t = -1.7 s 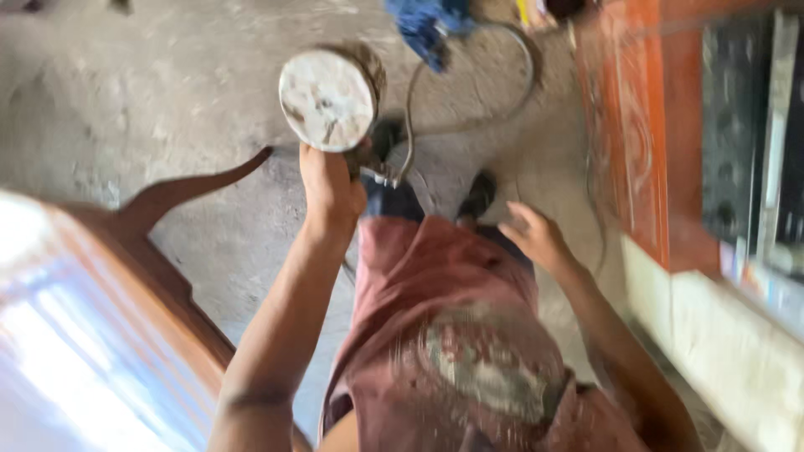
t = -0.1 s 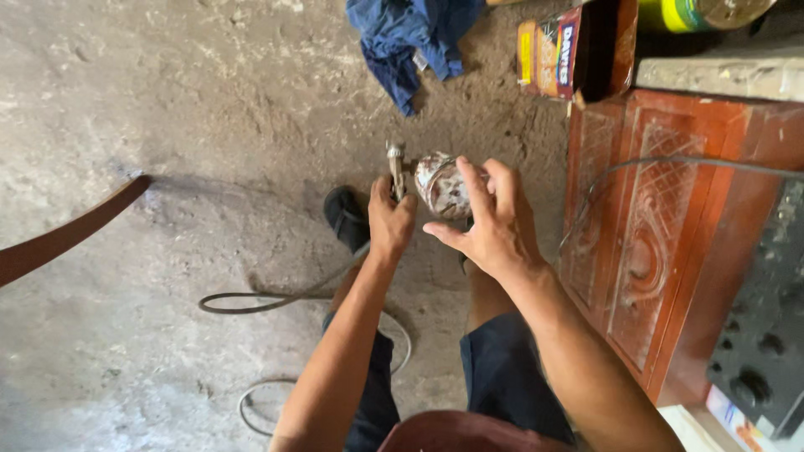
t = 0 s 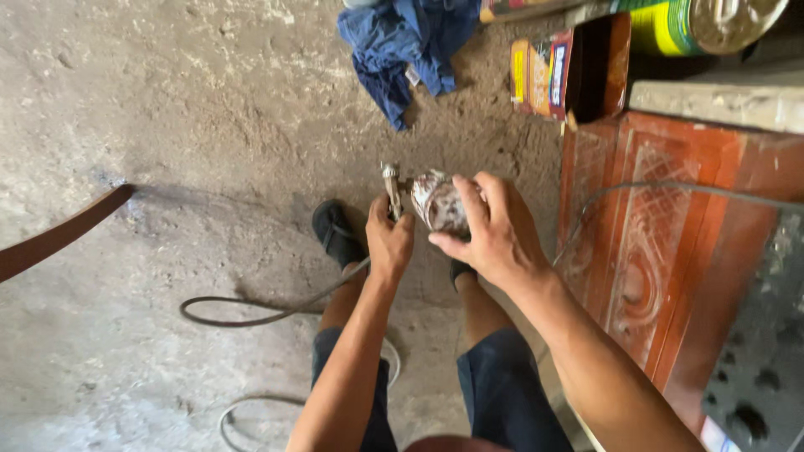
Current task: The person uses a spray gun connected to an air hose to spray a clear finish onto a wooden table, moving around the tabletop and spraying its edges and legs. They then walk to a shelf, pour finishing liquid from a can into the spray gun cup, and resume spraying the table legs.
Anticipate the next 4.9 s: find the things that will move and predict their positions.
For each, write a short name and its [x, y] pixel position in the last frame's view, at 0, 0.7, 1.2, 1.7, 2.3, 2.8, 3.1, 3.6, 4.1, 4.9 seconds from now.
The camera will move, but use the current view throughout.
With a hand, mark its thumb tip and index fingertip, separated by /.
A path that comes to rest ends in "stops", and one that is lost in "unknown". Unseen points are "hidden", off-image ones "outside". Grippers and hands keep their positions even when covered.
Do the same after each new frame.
metal spray gun with cup: [418, 198] [419, 161] [439, 172] [439, 174] [430, 176] [435, 172] [438, 174] [438, 170] stops
round spray cup lid: [450, 210] hidden hidden hidden hidden hidden outside outside outside hidden
open Davies can with brush inside: [569, 73] [569, 73] [569, 73] [573, 77] [558, 137] [553, 220] [545, 229] [545, 227] [548, 221] [548, 204]
long gray air hose: [239, 316] [259, 263] [281, 245] [280, 239] [251, 244] [235, 254] [228, 256] [225, 253] [226, 249] [234, 242]
left hand: [407, 208]/[394, 187] [415, 162]/[414, 149] [437, 166]/[438, 156] [439, 168]/[439, 157] [425, 181]/[424, 171] [424, 185]/[414, 171] [426, 187]/[417, 172] [426, 187]/[413, 168] [429, 187]/[418, 169] [432, 183]/[422, 172]

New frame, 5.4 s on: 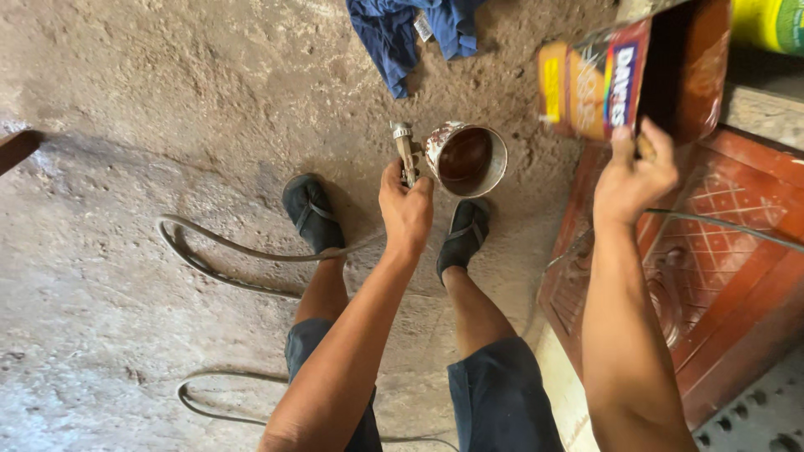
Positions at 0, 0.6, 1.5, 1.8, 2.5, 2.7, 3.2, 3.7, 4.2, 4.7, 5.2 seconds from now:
metal spray gun with cup: [436, 158] [429, 155] [362, 176] [377, 196] outside outside outside outside hidden hidden outside
open Davies can with brush inside: [634, 78] [609, 60] stops
long gray air hose: [188, 225] [201, 228] [174, 281] [188, 300] outside outside outside outside outside outside outside
left hand: [424, 177]/[416, 157] [417, 176]/[415, 154] [362, 184]/[355, 167] [375, 217]/[371, 201] outside outside outside outside outside outside outside
right hand: [623, 113]/[645, 101] [612, 125]/[705, 92] unknown

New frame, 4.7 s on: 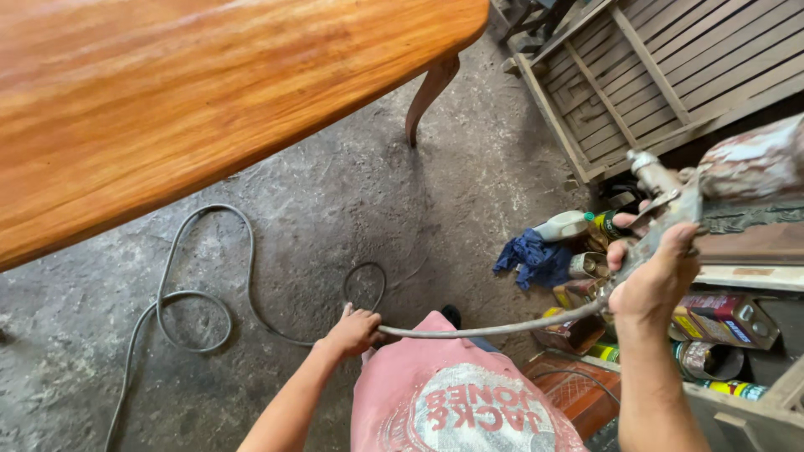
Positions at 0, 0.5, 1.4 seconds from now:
metal spray gun with cup: [685, 201] [512, 191] [490, 152]
round spray cup lid: [563, 150] [546, 166] [530, 129]
long gray air hose: [289, 338] [328, 288] [342, 272]
left hand: [389, 333]/[378, 325] [389, 297]/[377, 298] [388, 256]/[385, 254]
right hand: [693, 226]/[654, 205] [518, 216]/[500, 218] [489, 176]/[478, 175]

